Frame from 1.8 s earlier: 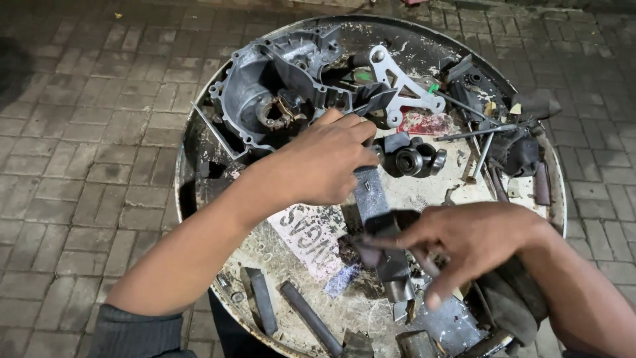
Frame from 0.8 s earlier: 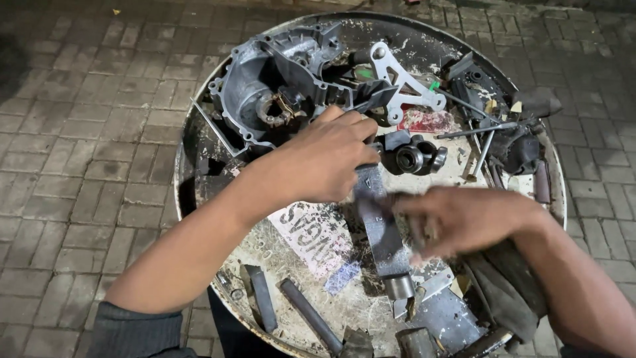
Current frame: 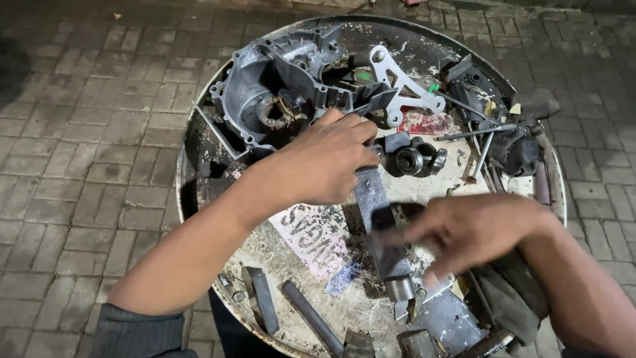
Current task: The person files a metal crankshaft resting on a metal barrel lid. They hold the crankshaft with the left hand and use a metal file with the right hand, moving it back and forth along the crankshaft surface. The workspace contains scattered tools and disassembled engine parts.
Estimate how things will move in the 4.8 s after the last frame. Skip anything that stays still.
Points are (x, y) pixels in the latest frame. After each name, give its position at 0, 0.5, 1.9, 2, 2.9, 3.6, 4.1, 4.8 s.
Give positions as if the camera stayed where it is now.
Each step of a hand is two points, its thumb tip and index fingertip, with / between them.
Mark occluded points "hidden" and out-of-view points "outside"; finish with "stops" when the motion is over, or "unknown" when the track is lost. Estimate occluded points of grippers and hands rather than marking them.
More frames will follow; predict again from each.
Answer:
small dark piece of sandpaper: (384, 244) (375, 183) (384, 259) (377, 227) (390, 264) (373, 205) (380, 265) (376, 222)
right hand: (426, 283)/(371, 256) (415, 243)/(385, 205) (425, 290)/(371, 262) (416, 280)/(363, 237) (432, 296)/(377, 264) (414, 258)/(377, 222) (432, 300)/(371, 271) (408, 277)/(358, 231)

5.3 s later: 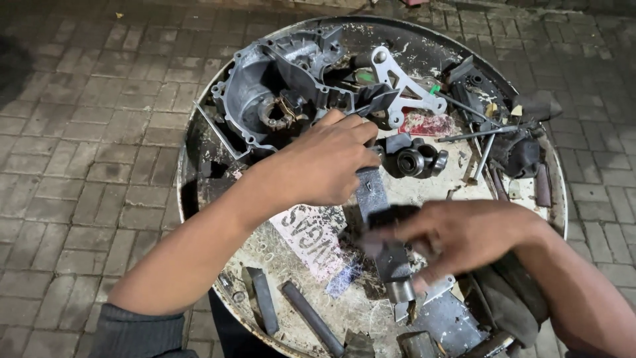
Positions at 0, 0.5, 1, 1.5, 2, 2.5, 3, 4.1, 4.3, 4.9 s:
small dark piece of sandpaper: (370, 243) (373, 198) (378, 219) (388, 253) (381, 185) (378, 193) (370, 241) (371, 201) (369, 222) (371, 229)
right hand: (414, 291)/(358, 252) (416, 255)/(377, 208) (418, 274)/(369, 232) (435, 280)/(381, 256) (424, 245)/(388, 211) (415, 254)/(379, 209) (419, 288)/(360, 245) (408, 262)/(367, 199) (412, 280)/(362, 222) (409, 284)/(363, 227)

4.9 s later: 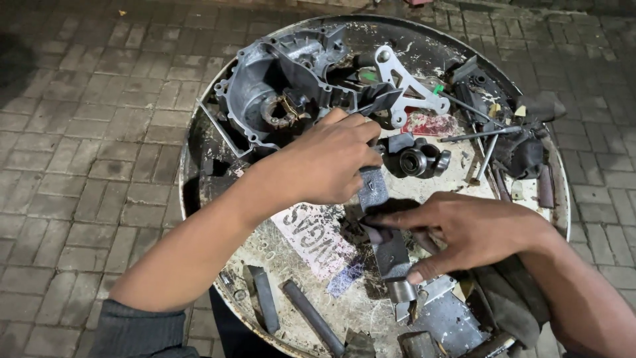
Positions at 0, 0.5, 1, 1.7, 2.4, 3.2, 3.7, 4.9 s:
small dark piece of sandpaper: (374, 229) (374, 209) (373, 199) (374, 201) (371, 221) (374, 204) (380, 238) (379, 226)
right hand: (411, 284)/(365, 226) (409, 273)/(375, 231) (405, 271)/(374, 221) (416, 273)/(379, 214) (421, 301)/(366, 220) (417, 274)/(386, 229) (416, 291)/(368, 234) (405, 270)/(377, 248)

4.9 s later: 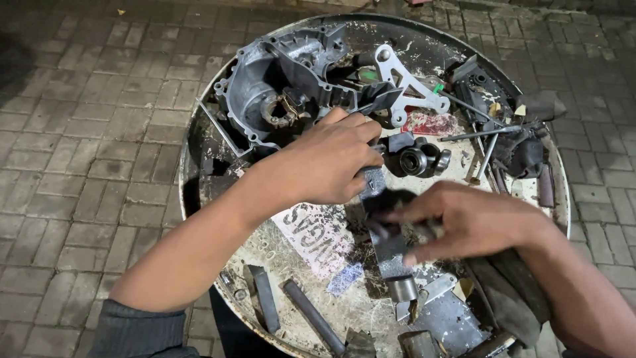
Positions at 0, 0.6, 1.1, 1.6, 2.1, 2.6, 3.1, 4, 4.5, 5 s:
flat steel crankshaft bar with round end: (382, 219) (383, 218) (383, 218) (382, 217) (382, 217) (383, 217) (383, 218) (370, 218) (353, 212) (351, 213)
small dark piece of sandpaper: (380, 225) (390, 190) (390, 181) (392, 183) (390, 185) (390, 184) (385, 187) (387, 186) (382, 189) (374, 208)
left hand: (358, 189)/(379, 166) (362, 187)/(382, 167) (361, 189)/(377, 167) (362, 189)/(379, 165) (361, 191)/(382, 163) (362, 190)/(378, 169) (362, 188)/(379, 166) (363, 172)/(368, 164) (355, 165)/(372, 157) (356, 166)/(380, 158)
right hand: (406, 269)/(378, 247) (395, 219)/(385, 201) (403, 195)/(391, 181) (398, 194)/(389, 192) (396, 208)/(384, 194) (394, 194)/(388, 171) (389, 207)/(375, 191) (386, 198)/(382, 185) (384, 189)/(385, 182) (361, 232)/(367, 230)

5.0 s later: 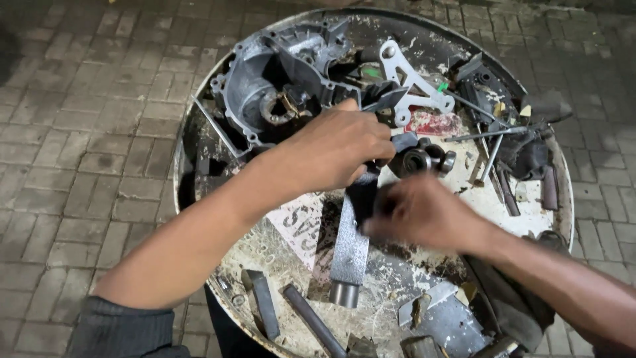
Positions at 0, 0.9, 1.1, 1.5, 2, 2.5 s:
small dark piece of sandpaper: (380, 212) (380, 197) (375, 229) (384, 193) (376, 210) (373, 222)
left hand: (360, 167)/(386, 159) (357, 166)/(381, 163) (356, 162)/(383, 163) (355, 165)/(377, 161) (359, 165)/(377, 163) (361, 165)/(372, 164)
right hand: (366, 237)/(373, 234) (369, 215)/(370, 208) (367, 250)/(368, 243) (375, 206)/(379, 194) (375, 223)/(374, 220) (375, 231)/(369, 230)

